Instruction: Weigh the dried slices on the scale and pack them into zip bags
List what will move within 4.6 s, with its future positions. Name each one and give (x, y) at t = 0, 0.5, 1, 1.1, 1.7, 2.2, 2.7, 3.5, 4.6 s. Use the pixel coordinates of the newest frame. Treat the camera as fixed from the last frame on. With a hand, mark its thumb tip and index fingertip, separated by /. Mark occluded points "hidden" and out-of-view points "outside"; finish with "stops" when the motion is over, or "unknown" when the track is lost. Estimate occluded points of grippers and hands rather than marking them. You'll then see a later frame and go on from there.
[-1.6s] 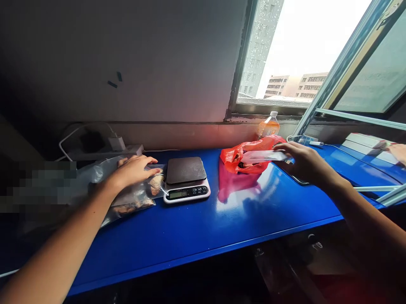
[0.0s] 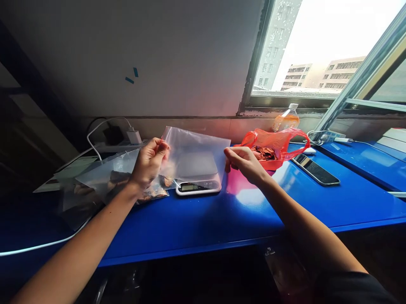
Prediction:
empty clear zip bag: (195, 159) (199, 214) (201, 193) (199, 203) (210, 209) (200, 190) (201, 189) (265, 193) (265, 193)
clear zip bag with dried slices: (163, 179) (163, 179) (163, 179) (163, 179) (163, 179) hidden hidden (163, 172) (193, 178)
left hand: (171, 145)/(169, 153) (196, 179)/(195, 176) (185, 163)/(184, 169) (189, 168)/(188, 172) (198, 177)/(194, 185) (172, 162)/(174, 171) (182, 157)/(185, 163) (173, 164)/(168, 160) (183, 156)/(181, 147)
right hand: (224, 148)/(228, 166) (205, 173)/(212, 180) (217, 161)/(217, 157) (213, 167)/(210, 155) (207, 178)/(201, 179) (231, 154)/(229, 155) (215, 168)/(213, 160) (210, 179)/(211, 175) (192, 176)/(195, 176)

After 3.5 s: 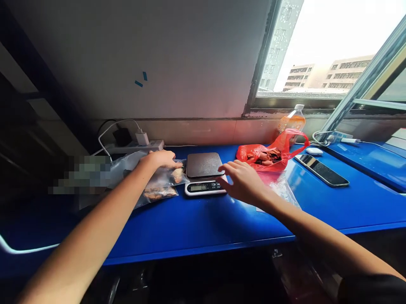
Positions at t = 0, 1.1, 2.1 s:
clear zip bag with dried slices: (171, 173) (206, 178) (201, 211)
left hand: (181, 166)/(176, 161) (193, 157)/(192, 149) (213, 177)/(213, 181)
right hand: (219, 180)/(219, 176) (204, 177)/(206, 177) (217, 179)/(219, 171)

